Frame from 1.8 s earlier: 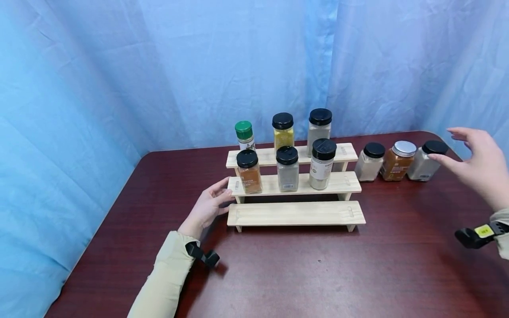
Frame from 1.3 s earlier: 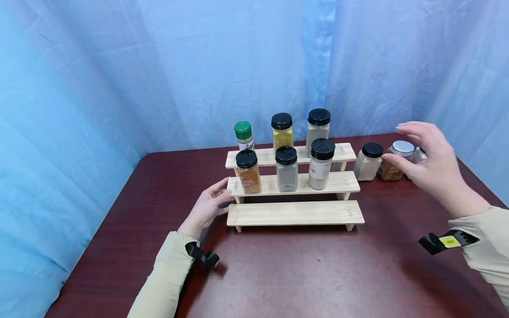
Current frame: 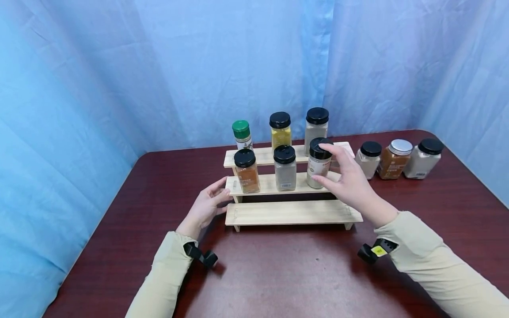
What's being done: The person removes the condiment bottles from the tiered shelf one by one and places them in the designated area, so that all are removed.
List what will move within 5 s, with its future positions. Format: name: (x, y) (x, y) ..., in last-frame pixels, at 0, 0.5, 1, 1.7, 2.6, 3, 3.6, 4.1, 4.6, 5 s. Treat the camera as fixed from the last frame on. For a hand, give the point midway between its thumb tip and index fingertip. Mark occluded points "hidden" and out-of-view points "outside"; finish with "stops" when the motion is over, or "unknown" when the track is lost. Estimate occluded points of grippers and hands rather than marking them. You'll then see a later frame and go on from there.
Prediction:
round spice bottle with white label and black lid: (318, 163) (319, 164) (322, 167) (338, 173) (379, 175) (380, 177) (376, 181) (377, 179) (375, 179) (379, 177)
right hand: (320, 161) (321, 161) (325, 164) (341, 171) (383, 175) (381, 174) (378, 176) (380, 174) stops

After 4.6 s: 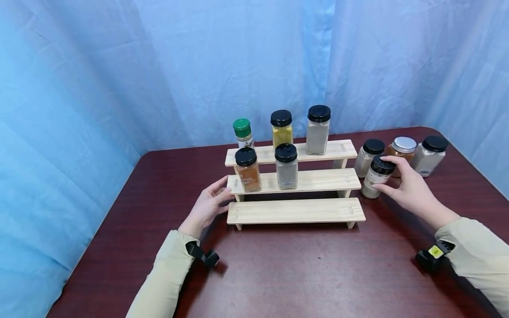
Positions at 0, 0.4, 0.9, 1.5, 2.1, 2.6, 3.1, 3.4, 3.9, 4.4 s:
right hand: (381, 172) (380, 171) (387, 159) (343, 168) (301, 165) (292, 165) (292, 164) (293, 164) (292, 165) (293, 168)

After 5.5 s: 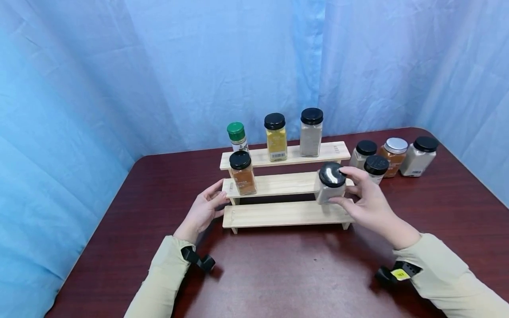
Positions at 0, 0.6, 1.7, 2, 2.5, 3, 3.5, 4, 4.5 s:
square jar of gray powder with black lid: (330, 184) (387, 189) (405, 182) (403, 181) stops
right hand: (338, 183) (394, 185) (414, 177) (409, 173) (412, 175) (414, 174) (413, 175) (424, 160) (398, 158)

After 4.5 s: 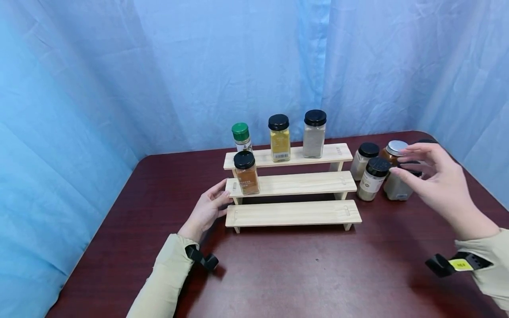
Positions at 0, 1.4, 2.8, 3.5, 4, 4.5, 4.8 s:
square jar of orange spice with black lid: (247, 173) (247, 173) (246, 173) (253, 178) (274, 191) (298, 195) (324, 196)
right hand: (399, 160) (262, 174) (251, 170) (259, 177) (281, 191) (304, 195) (333, 196)

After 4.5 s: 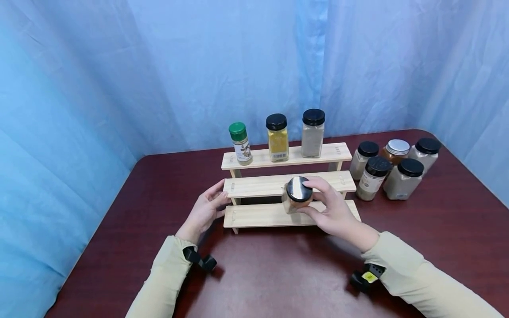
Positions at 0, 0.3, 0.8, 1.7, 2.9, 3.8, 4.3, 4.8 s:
square jar of orange spice with black lid: (297, 195) (323, 197) (391, 185) (465, 165) (443, 181) (438, 177) (442, 179) (442, 179)
right hand: (303, 196) (332, 197) (401, 183) (475, 159) (450, 172) (446, 170) (456, 167) (465, 147)

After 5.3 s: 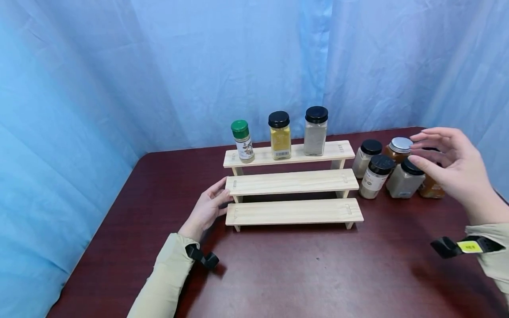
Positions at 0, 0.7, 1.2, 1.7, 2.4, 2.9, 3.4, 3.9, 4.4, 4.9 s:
square jar of gray powder with black lid: (316, 132) (316, 132) (316, 132) (316, 132) (315, 131) (315, 132) (318, 134) (331, 137) (343, 166) (370, 191)
right hand: (418, 145) (359, 135) (335, 127) (323, 126) (321, 127) (321, 127) (324, 129) (339, 133) (351, 164) (381, 189)

